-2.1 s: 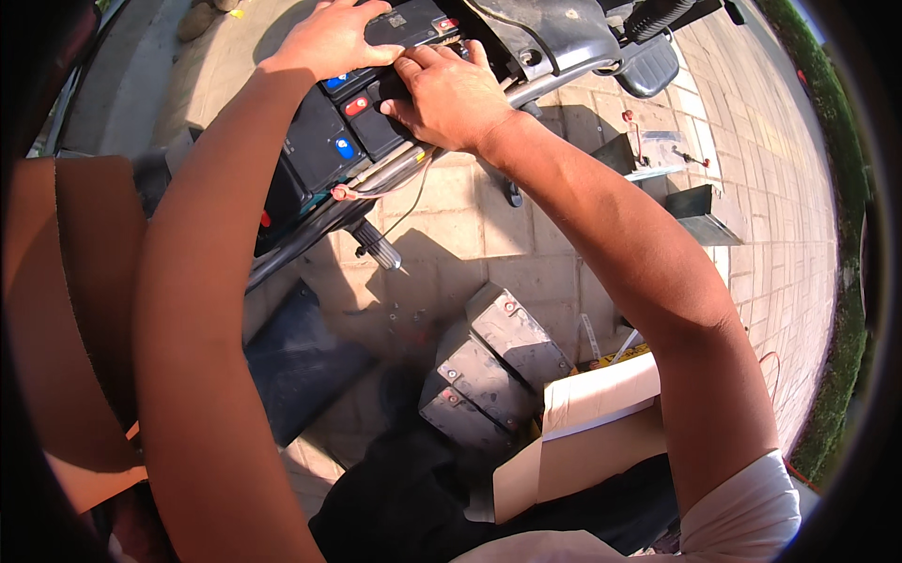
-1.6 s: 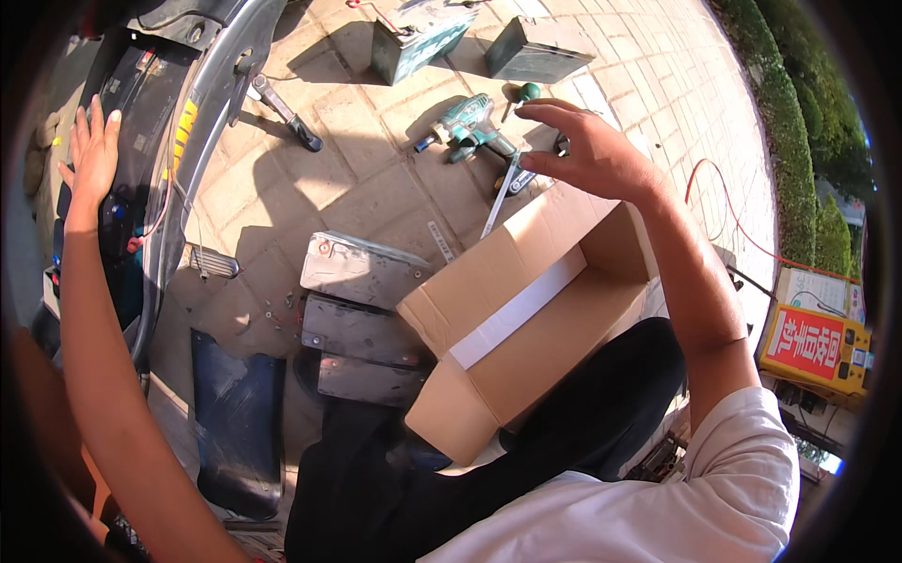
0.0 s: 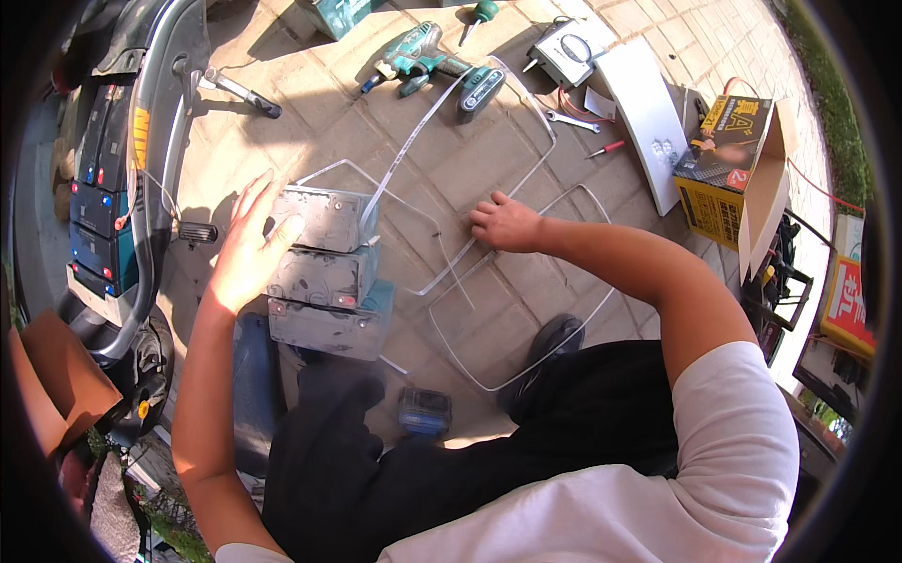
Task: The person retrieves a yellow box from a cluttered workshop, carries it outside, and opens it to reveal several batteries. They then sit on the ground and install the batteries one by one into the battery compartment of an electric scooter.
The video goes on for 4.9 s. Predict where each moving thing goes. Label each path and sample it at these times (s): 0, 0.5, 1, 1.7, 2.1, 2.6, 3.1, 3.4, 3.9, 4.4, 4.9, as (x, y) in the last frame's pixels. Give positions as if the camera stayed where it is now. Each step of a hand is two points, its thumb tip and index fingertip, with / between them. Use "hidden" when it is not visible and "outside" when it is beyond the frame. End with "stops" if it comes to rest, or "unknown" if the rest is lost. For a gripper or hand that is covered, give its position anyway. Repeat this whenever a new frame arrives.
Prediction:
bunch of white packing straps: (476, 242) (476, 260) (559, 96) (760, 158) (764, 197) (766, 153) hidden hidden hidden hidden hidden
left hand: (296, 225)/(279, 178) (307, 238)/(291, 194) (274, 231)/(261, 183) (310, 242)/(292, 195) (289, 249)/(275, 206) (269, 201)/(262, 162) (203, 239)/(208, 234) (340, 288)/(312, 258) (349, 277)/(320, 249) (369, 303)/(342, 270) (290, 291)/(267, 264)
right hand: (492, 240)/(487, 234) (465, 275)/(441, 269) outside/(658, 0) (733, 204)/(740, 208) (778, 139)/(786, 137) (488, 246)/(487, 233) (459, 214)/(459, 210) (375, 152)/(379, 147) (301, 146)/(322, 150) (319, 167)/(337, 174) (236, 203)/(231, 193)

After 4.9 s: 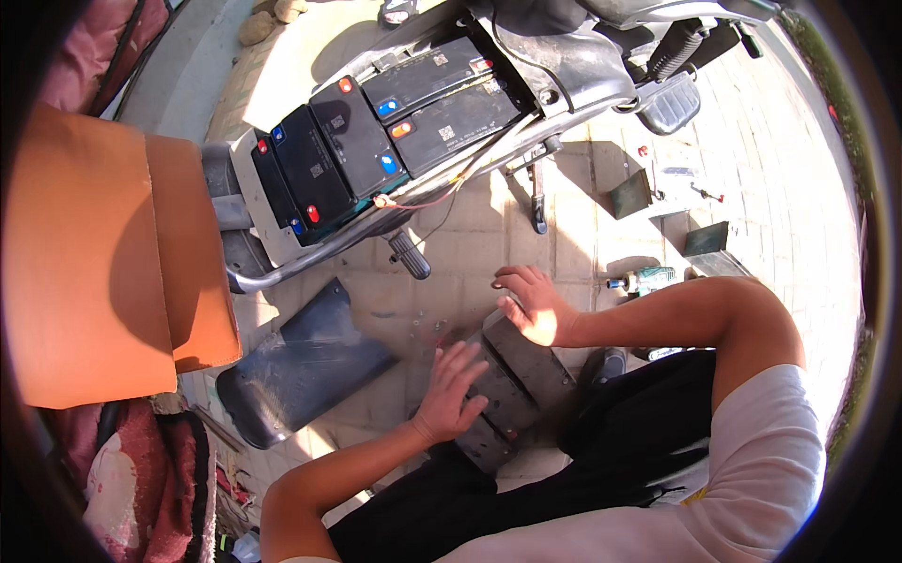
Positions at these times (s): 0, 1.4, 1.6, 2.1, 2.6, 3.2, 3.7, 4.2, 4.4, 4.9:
teal cordless impact driver: (648, 283) (650, 298) (656, 296) (670, 318) (649, 320) (639, 260) (610, 296) (616, 285) stops
small terminal screw: hidden hidden hidden hidden hidden (430, 261) (431, 289) (438, 274) (444, 289) (441, 279)
left hand: (488, 399)/(482, 363) (456, 282)/(455, 271) (453, 305)/(454, 291) (433, 324)/(436, 315) (450, 319)/(445, 311) (411, 272)/(438, 260) (405, 283)/(432, 290) (424, 281)/(439, 273) (429, 282)/(445, 296) (416, 265)/(447, 288)
right hand: (501, 302)/(496, 283) (651, 329)/(666, 311) (648, 317)/(664, 301) (666, 341)/(676, 323) (651, 336)/(652, 322) (640, 316)/(629, 271) (606, 344)/(594, 313) (616, 330)/(590, 283) (604, 338)/(591, 296) (607, 341)/(593, 307)

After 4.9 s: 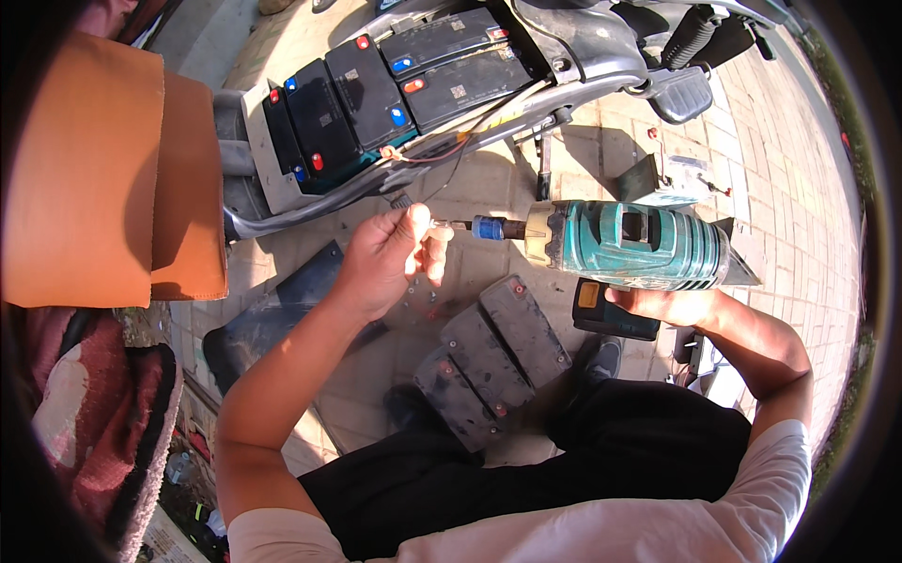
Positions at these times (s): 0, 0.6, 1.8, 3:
teal cordless impact driver: (623, 251) (647, 241) (629, 249) (613, 248)
small terminal screw: (440, 224) (452, 206) (452, 228) (447, 254)
left hand: (415, 206)/(445, 236) (414, 204)/(439, 210) (420, 241)/(449, 234) (440, 263)/(450, 237)
right hand: (608, 306)/(595, 269) (628, 290)/(614, 257) (615, 298)/(607, 265) (605, 295)/(586, 257)

